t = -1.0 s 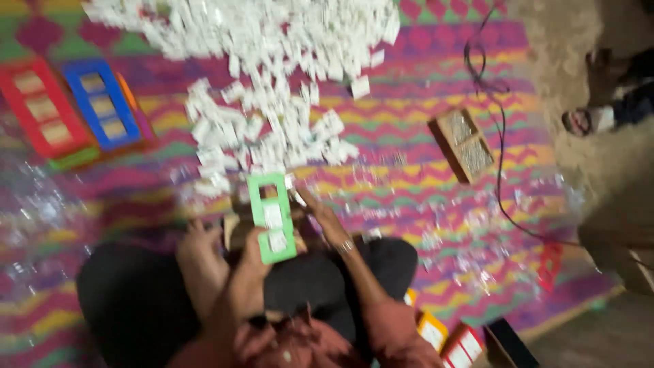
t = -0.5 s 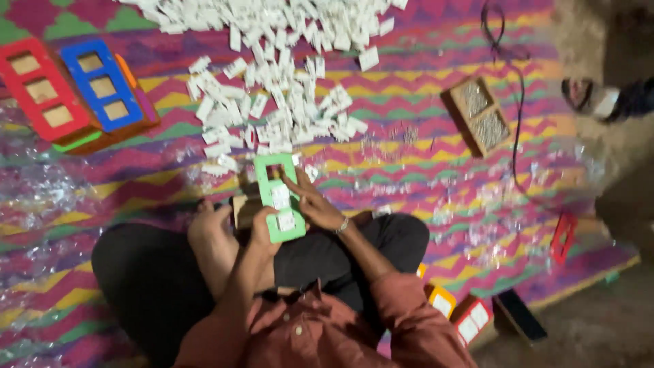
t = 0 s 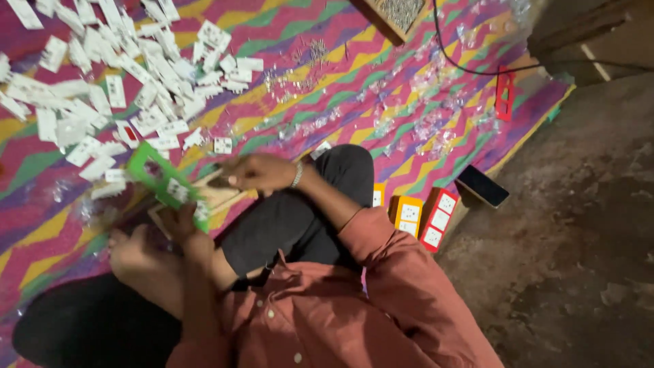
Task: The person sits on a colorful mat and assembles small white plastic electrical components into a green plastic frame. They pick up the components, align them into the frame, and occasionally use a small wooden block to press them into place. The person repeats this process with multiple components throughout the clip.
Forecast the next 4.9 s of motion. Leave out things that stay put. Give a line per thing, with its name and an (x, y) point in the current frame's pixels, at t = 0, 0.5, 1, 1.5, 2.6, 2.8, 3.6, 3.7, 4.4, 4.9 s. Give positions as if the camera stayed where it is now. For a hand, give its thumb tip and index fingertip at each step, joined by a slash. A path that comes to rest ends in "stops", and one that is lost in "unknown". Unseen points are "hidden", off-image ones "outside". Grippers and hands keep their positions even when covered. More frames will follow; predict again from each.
green plastic frame with white sockets: (172, 187) (224, 187) (228, 186) (229, 181) (227, 172) stops
left hand: (200, 199)/(177, 181) (236, 195)/(216, 179) (240, 198)/(224, 187) (239, 194)/(226, 183) (244, 189)/(231, 178) (244, 192)/(231, 180) (242, 191)/(233, 182) (243, 193)/(233, 184) (240, 192)/(230, 182) (237, 190)/(232, 182)
right hand: (230, 179)/(224, 172) (311, 54)/(307, 43) (302, 62)/(305, 58) (306, 52)/(311, 47) (258, 159)/(255, 152) (255, 165)/(253, 158) (245, 181)/(246, 177) (246, 179)/(246, 177) (241, 177)/(244, 173) (247, 171)/(251, 177)

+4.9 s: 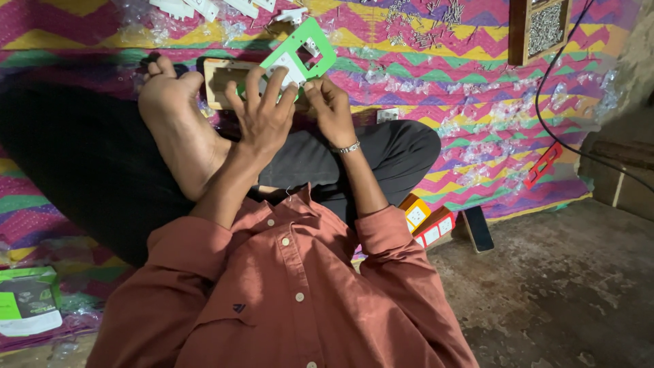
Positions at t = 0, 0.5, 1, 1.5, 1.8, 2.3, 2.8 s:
green plastic frame with white sockets: (288, 68) (283, 71) (282, 69) (268, 59) (267, 67) (280, 67) (296, 81)
left hand: (289, 99)/(291, 87) (287, 106)/(285, 102) (286, 106)/(293, 88) (269, 90)/(264, 73) (264, 90)/(258, 68) (279, 81)/(292, 47) (295, 93)/(314, 56)
right hand: (309, 86)/(307, 94) (299, 87)/(305, 90) (298, 88)/(300, 88) (407, 24)/(411, 19) (389, 25)/(391, 22) (388, 23)/(401, 16) (303, 59)/(304, 51)

